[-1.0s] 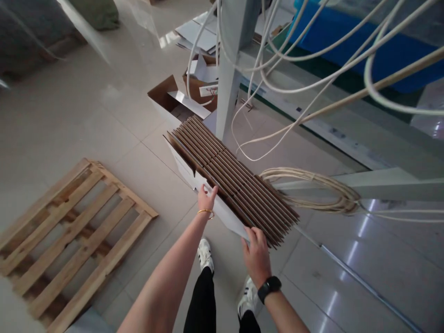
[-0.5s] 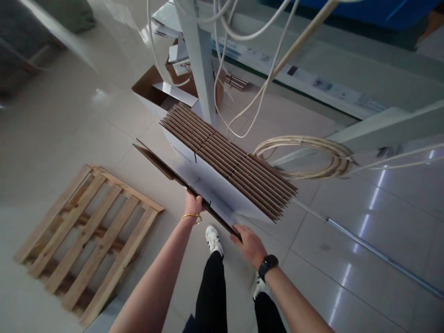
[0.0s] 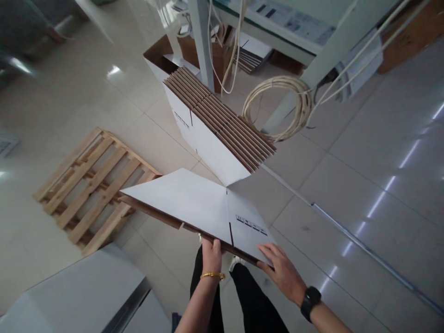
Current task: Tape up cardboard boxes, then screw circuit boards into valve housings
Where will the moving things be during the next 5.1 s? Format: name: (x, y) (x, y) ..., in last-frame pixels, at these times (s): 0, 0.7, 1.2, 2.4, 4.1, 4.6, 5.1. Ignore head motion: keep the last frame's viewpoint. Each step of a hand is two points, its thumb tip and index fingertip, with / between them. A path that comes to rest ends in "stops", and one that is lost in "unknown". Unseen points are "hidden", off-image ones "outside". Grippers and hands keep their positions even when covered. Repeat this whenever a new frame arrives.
white cardboard box: (198, 211) (222, 236) (236, 260) (239, 255) hidden hidden (226, 259)
right hand: (259, 259)/(257, 245) (277, 275)/(279, 275) (257, 259)/(265, 254) (249, 248)/(253, 234) unknown

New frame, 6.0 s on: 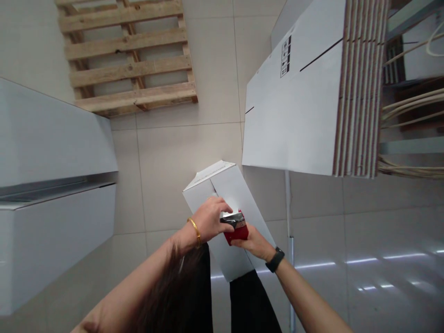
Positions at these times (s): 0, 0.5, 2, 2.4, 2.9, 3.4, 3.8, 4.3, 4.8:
red tape dispenser: (235, 228) (236, 224) (230, 212) (229, 209) (231, 228) (233, 227) (228, 229) (223, 230) (224, 228)
left hand: (233, 230)/(231, 217) (240, 214)/(232, 215) (229, 185)/(227, 193) (229, 188)/(224, 190) (196, 145)/(194, 146) (191, 149)/(193, 152) stops
right hand: (231, 243)/(228, 232) (233, 240)/(234, 237) (228, 223)/(230, 220) (225, 216)/(231, 219) (226, 230)/(232, 238) (228, 227)/(232, 237) (220, 231)/(228, 241) (217, 230)/(225, 238) (216, 227)/(223, 237)

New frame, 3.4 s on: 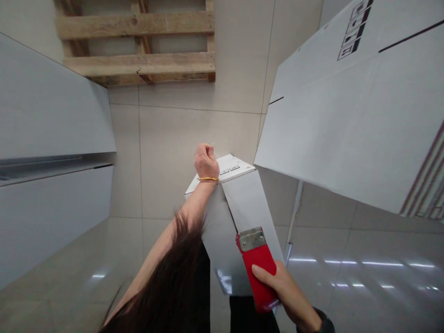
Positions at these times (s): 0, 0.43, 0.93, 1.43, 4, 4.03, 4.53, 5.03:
red tape dispenser: (258, 266) (249, 263) (242, 261) (242, 257) outside outside outside outside
right hand: (253, 267)/(255, 278) (240, 266)/(246, 277) (235, 261)/(242, 271) (233, 255)/(239, 267) outside outside outside outside

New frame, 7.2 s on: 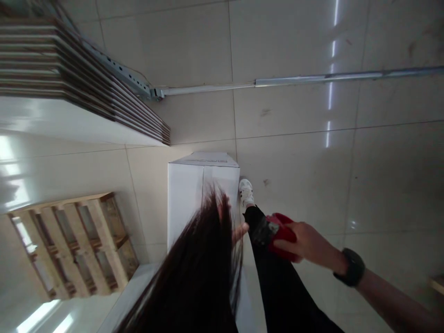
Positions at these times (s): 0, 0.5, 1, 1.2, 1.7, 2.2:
red tape dispenser: (276, 236) (209, 311) (235, 249) (229, 242) (228, 239) (235, 243)
left hand: (250, 223)/(247, 209) (128, 272)/(133, 275) (144, 206)/(145, 209) (159, 210)/(162, 206) (164, 202)/(163, 200) (212, 262)/(212, 227)
right hand: (272, 240)/(278, 241) (203, 327)/(220, 322) (228, 246)/(236, 251) (224, 242)/(232, 246) (223, 242)/(232, 243) (225, 240)/(230, 236)

